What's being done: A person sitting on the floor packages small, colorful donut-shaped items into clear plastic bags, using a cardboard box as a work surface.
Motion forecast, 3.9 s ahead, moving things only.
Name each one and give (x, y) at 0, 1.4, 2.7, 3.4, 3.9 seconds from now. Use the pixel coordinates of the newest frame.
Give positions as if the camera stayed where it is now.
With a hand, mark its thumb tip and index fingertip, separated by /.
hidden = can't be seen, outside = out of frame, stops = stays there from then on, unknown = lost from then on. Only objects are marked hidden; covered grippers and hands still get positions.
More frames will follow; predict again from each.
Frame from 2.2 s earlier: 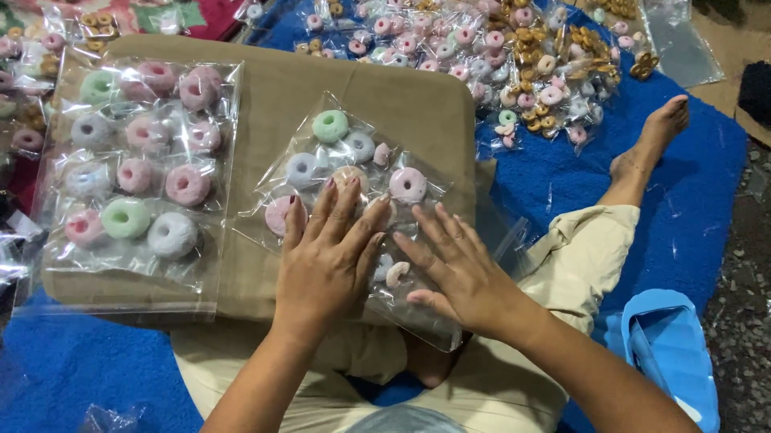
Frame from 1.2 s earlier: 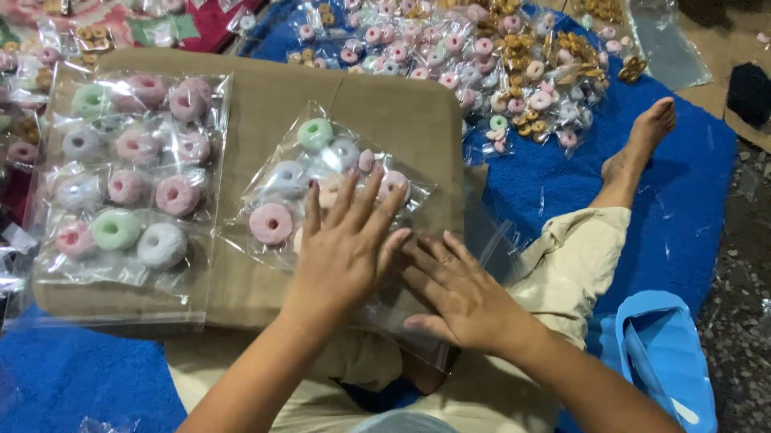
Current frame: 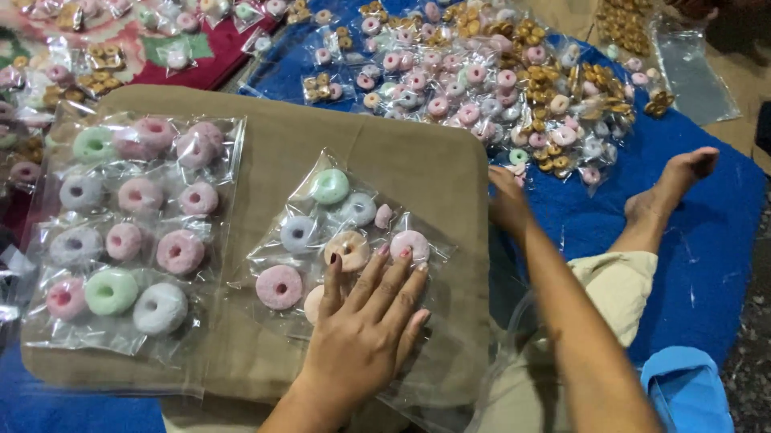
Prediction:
clear zip bag of pastel donuts: (367, 284) (367, 285) (373, 333) (373, 333) (371, 305)
wrapped peach donut: hidden hidden outside (342, 393) (269, 347)
wrapped pale pink donut: hidden hidden outside (520, 422) (521, 388)
left hand: (425, 309)/(424, 265) (418, 314)/(414, 299) outside/(426, 428) (354, 319)/(351, 280) (462, 326)/(447, 262)
right hand: (474, 199)/(474, 170) (503, 164)/(512, 154) outside/(505, 420) outside/(535, 388) (554, 421)/(547, 363)

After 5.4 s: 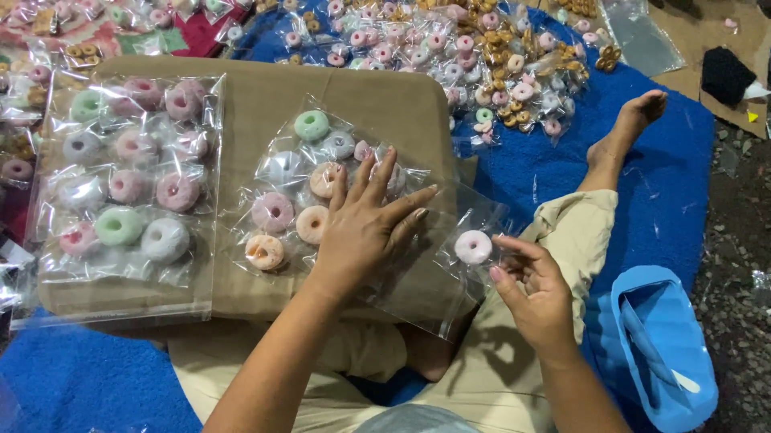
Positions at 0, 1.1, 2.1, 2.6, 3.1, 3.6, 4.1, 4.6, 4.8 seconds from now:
wrapped peach donut: (264, 251) (264, 251) (264, 251) (264, 251) (250, 255) (478, 250) (466, 263) hidden hidden
wrapped pale pink donut: (472, 247) (430, 209) (419, 192) stops
left hand: (425, 215)/(435, 187) (428, 221)/(421, 176) (432, 223)/(428, 186) (428, 239)/(428, 199) (430, 241)/(428, 201) (420, 235)/(421, 191) (418, 229)/(421, 187) (428, 239)/(432, 193) (428, 240)/(433, 197)
right hand: (493, 272)/(501, 240) (462, 236)/(453, 200) (446, 257)/(440, 217) (473, 245)/(455, 218) (257, 273)/(241, 261) (499, 274)/(497, 250) (497, 276)/(475, 259) (442, 270)/(427, 256) (445, 262)/(428, 241)

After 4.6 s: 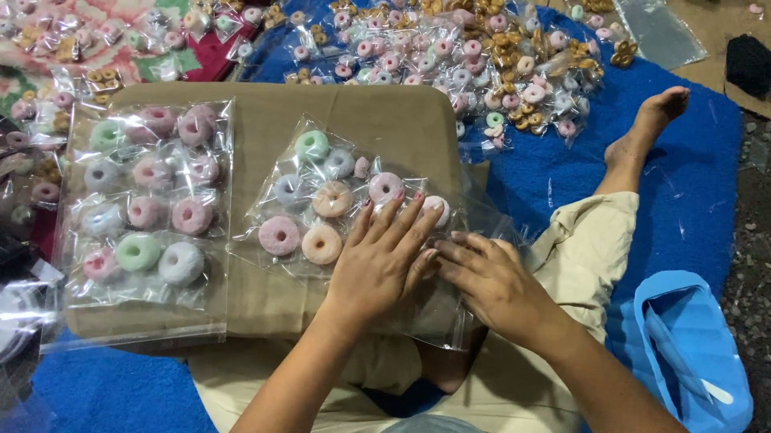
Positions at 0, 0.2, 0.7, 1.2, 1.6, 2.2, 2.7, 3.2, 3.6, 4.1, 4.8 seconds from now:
wrapped pink donut with extra piece: hidden hidden hidden hidden hidden (535, 93) (544, 86) (567, 245) (467, 289) hidden hidden
left hand: (436, 254)/(439, 208) (436, 255)/(440, 211) (437, 257)/(439, 214) (440, 261)/(441, 216) (442, 261)/(448, 221) (449, 261)/(449, 217) (441, 256)/(447, 219) (433, 261)/(444, 220) (428, 256)/(441, 219) (436, 263)/(441, 221) (431, 321)/(434, 275)
right hand: (452, 284)/(437, 270) (455, 275)/(437, 254) (451, 273)/(436, 243) (448, 273)/(436, 252) (452, 286)/(448, 269) (542, 139)/(533, 120) (536, 124)/(539, 101) (593, 277)/(601, 259) (502, 316)/(495, 293) (446, 323)/(438, 300) (461, 327)/(433, 315)

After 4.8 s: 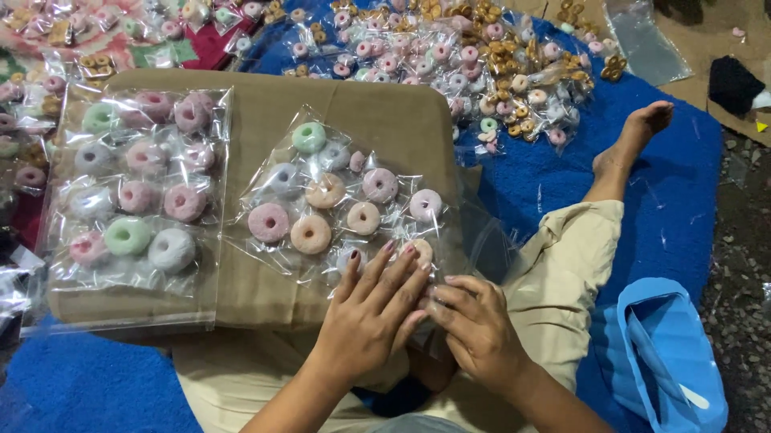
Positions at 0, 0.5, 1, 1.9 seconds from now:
clear zip bag of pastel donuts: (359, 231) (360, 230) (361, 230) (373, 242)
wrapped peach donut: (418, 253) (418, 253) (418, 253) (410, 276)
wrapped pale pink donut: (425, 206) (425, 206) (425, 206) (446, 229)
left hand: (423, 310)/(428, 265) (425, 306)/(424, 263) (424, 301)/(430, 263) (400, 336)/(399, 328)
right hand: (452, 320)/(425, 307) (445, 308)/(425, 281) (464, 289)/(439, 264) (475, 253)/(466, 230)

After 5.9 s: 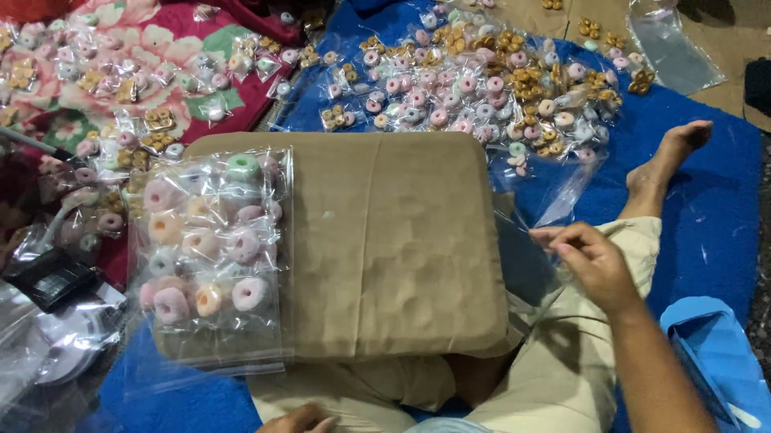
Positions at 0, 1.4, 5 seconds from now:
empty clear zip bag: (540, 229) (427, 276) (387, 242)
left hand: (335, 418)/(325, 426) (379, 378)/(393, 367) unknown
right hand: (558, 245)/(553, 248) (555, 169)/(545, 161) (497, 197)/(493, 175)

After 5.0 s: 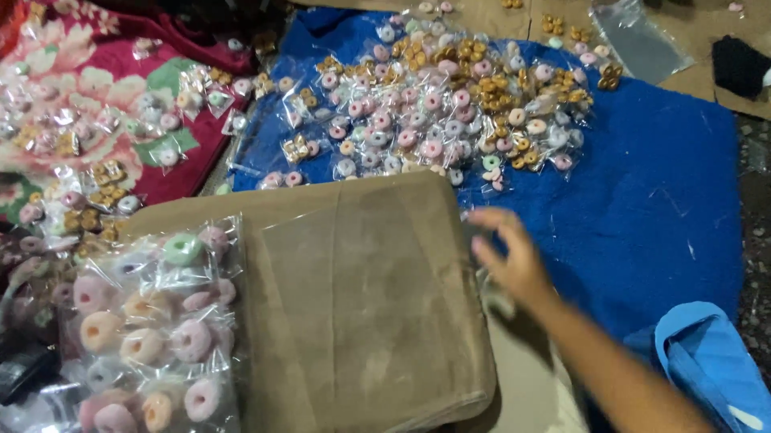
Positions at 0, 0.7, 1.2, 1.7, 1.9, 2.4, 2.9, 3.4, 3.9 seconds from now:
wrapped light pink donut: hidden hidden (517, 254) (355, 332) (391, 345) (425, 341) (429, 336) (437, 331) (436, 334)
wrapped dark pink donut: hidden (460, 171) (544, 241) (387, 345) (363, 365) (363, 387) (365, 388) (192, 379) (197, 386)
right hand: (476, 242)/(469, 219) (470, 176)/(482, 167) (545, 267)/(539, 241) (397, 356)/(392, 338) (402, 367)/(399, 333) (449, 350)/(439, 317) (447, 384)/(428, 371) (470, 386)/(449, 382) (436, 371)/(435, 329)

